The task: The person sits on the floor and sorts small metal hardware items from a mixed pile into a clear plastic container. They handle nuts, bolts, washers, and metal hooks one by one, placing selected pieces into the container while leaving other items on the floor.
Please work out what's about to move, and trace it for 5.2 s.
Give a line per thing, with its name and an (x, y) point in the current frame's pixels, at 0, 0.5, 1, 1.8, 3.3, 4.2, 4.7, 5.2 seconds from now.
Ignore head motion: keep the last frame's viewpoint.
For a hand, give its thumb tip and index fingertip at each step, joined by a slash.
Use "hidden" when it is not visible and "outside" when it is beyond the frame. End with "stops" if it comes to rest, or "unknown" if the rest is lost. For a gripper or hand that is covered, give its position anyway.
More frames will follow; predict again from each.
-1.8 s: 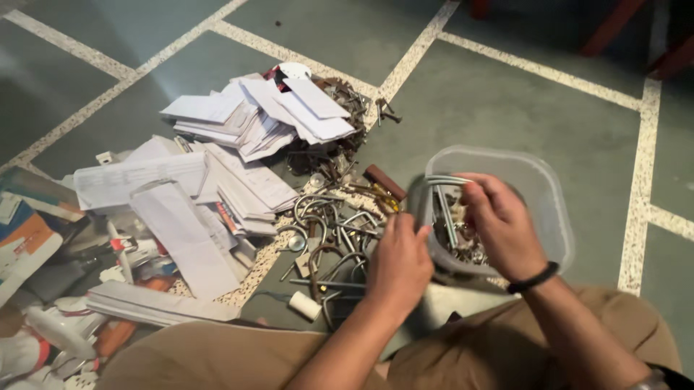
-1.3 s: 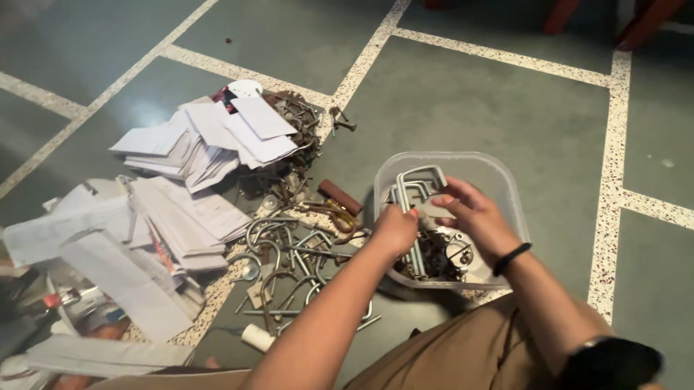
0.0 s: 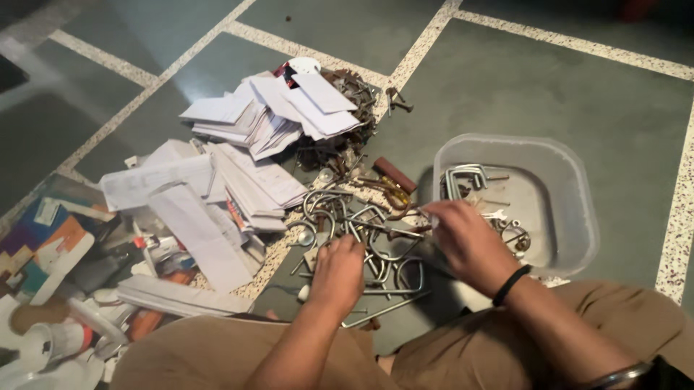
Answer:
bunch of curved steel J-hooks: hidden (372, 247) (364, 229) (380, 237) (471, 171) (447, 197) (447, 197) hidden
curved steel J-hook: (410, 271) (410, 271) (410, 271) (410, 271) (410, 271) (410, 271) (399, 283) (390, 250)
left hand: (357, 263)/(366, 247) (370, 280)/(371, 266) (341, 226)/(338, 226) (382, 238)/(385, 234) (466, 176)/(461, 166) (407, 214)/(414, 211) (380, 263)/(385, 262) (392, 266)/(391, 249)
right hand: (438, 238)/(428, 212) (408, 276)/(395, 249) (388, 265)/(395, 257) (387, 263)/(392, 246) (501, 182)/(497, 166) (471, 209)/(462, 199) (412, 282)/(413, 270) (401, 268)/(392, 254)

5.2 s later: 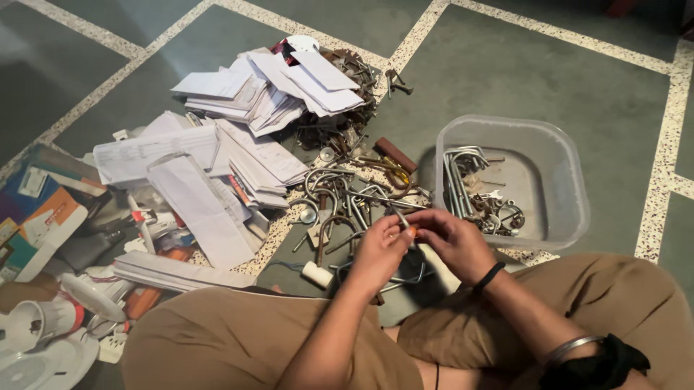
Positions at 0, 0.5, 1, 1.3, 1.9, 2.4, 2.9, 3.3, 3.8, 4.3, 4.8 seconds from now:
curved steel J-hook: (403, 221) (440, 191) (471, 160) (474, 161) hidden hidden hidden hidden hidden hidden hidden
square steel hook bolt: (408, 281) (408, 281) (408, 281) (408, 281) (408, 281) (420, 238) (411, 207) (482, 147) (459, 155) (452, 156) hidden
square steel hook bolt: (407, 254) (407, 254) (407, 254) (407, 254) (407, 254) (407, 254) (407, 254) (407, 254) (407, 254) (407, 254) (388, 277)
left hand: (410, 233)/(407, 218) (430, 210)/(438, 192) (463, 167)/(463, 153) (463, 165)/(462, 145) (423, 259)/(424, 249) (407, 267)/(416, 255) (407, 213)/(405, 206) (465, 208)/(459, 207) (469, 199)/(460, 180) (458, 195)/(461, 171) (354, 265)/(359, 254)
right hand: (420, 234)/(411, 220) (475, 188)/(466, 175) (497, 183)/(490, 162) (487, 185)/(481, 164) (457, 233)/(444, 227) (438, 248)/(424, 226) (447, 218)/(433, 216) (538, 144)/(515, 142) (487, 151)/(488, 143) (483, 156)/(481, 147) (417, 270)/(407, 263)

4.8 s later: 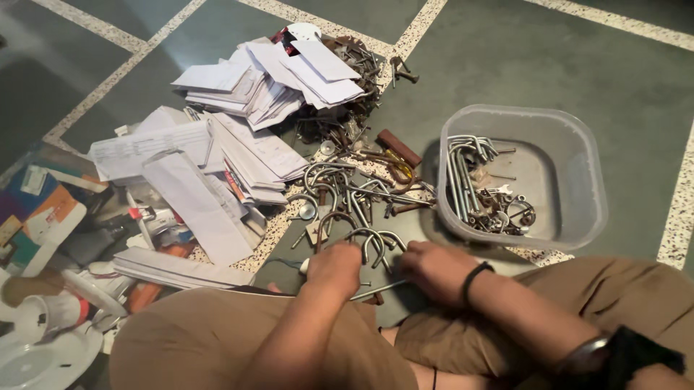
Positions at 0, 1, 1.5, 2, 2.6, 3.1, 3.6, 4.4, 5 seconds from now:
square steel hook bolt: (374, 290) (384, 180) (478, 172) (456, 178) (446, 182) hidden hidden hidden hidden
pair of curved steel J-hooks: (380, 245) (380, 245) (380, 245) (380, 245) (381, 244) (386, 207) (383, 222) (438, 173) (465, 163)
left hand: (346, 271)/(352, 259) (354, 205)/(355, 187) (390, 210)/(395, 196) (352, 198)/(369, 198) (363, 258)/(369, 236) (369, 220)/(365, 221) (373, 211)/(377, 220) (423, 184)/(426, 167) (429, 168)/(450, 165)
right hand: (410, 278)/(401, 270) (431, 216)/(419, 215) (494, 192)/(490, 188) (461, 201)/(460, 195) (398, 257)/(401, 239) (413, 219)/(407, 217) (395, 242)/(394, 229) (447, 192)/(449, 176) (465, 176)/(469, 164)

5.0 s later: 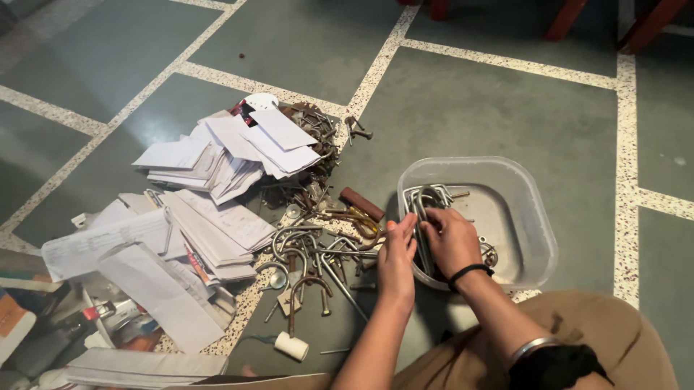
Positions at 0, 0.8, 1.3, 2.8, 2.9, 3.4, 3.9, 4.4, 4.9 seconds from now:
bunch of large steel J-hooks: (292, 239) (292, 239) (301, 248) (295, 249) (300, 248) (353, 279) (407, 280) (435, 206) (424, 202)
left hand: (388, 225)/(410, 216) (248, 260)/(250, 255) (248, 241)/(254, 237) (257, 245)/(267, 250) (263, 244)/(272, 247) (334, 271)/(343, 269) (399, 271)/(400, 267) (428, 223)/(419, 205) (438, 245)/(422, 203)
right hand: (426, 226)/(428, 213) (333, 267)/(328, 258) (301, 253)/(310, 249) (299, 234)/(306, 228) (302, 249)/(301, 249) (360, 299)/(360, 284) (409, 301)/(398, 263) (462, 205)/(458, 211) (443, 200)/(438, 201)

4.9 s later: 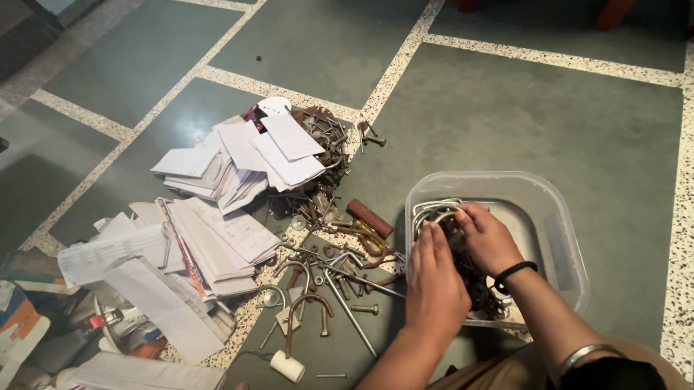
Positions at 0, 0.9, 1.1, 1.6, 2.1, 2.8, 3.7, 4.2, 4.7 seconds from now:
bunch of large steel J-hooks: (439, 218) (442, 232) (439, 231) (436, 235) (426, 232) (426, 232) hidden hidden hidden
long angled steel hook bolt: (345, 305) (345, 305) (345, 305) (345, 305) (345, 305) (345, 305) (287, 277) (317, 290) (442, 291)
long steel hook bolt: (369, 283) (369, 283) (369, 283) (369, 283) (369, 283) (369, 283) (333, 288) (367, 279) (480, 199)
left hand: (450, 271)/(432, 224) (438, 262)/(427, 229) (444, 270)/(421, 230) (454, 285)/(428, 241) (442, 323)/(438, 300) (317, 312)/(316, 301) (290, 296)/(281, 271) (313, 306)/(307, 270) (439, 251)/(448, 230)
right hand: (461, 216)/(456, 216) (467, 225)/(451, 222) (460, 217)/(449, 221) (456, 218)/(446, 213) (435, 256)/(423, 249) (352, 334)/(358, 286) (340, 313)/(330, 296) (373, 304)/(375, 292) (468, 239)/(477, 223)

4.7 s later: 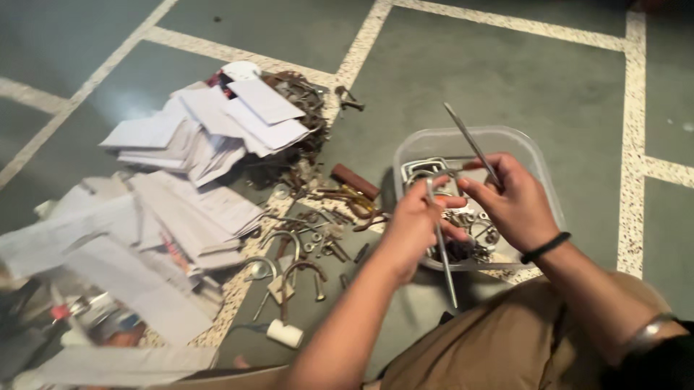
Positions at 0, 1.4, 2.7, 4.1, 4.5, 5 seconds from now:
long angled steel hook bolt: (440, 238) (429, 174) hidden hidden hidden hidden
long steel hook bolt: (473, 148) (441, 197) hidden hidden hidden hidden
bunch of rusty and steel J-hooks: (295, 265) (295, 265) (281, 248) (347, 260) (348, 261) (370, 228)
left hand: (441, 197)/(447, 178) (436, 189)/(418, 164) (230, 250)/(237, 238) (335, 257)/(345, 272) (338, 258)/(343, 272) (359, 265)/(360, 271)
right hand: (466, 185)/(473, 170) (437, 216)/(430, 208) (300, 271)/(290, 256) (345, 268)/(338, 254) (350, 274)/(341, 261) (397, 233)/(390, 219)

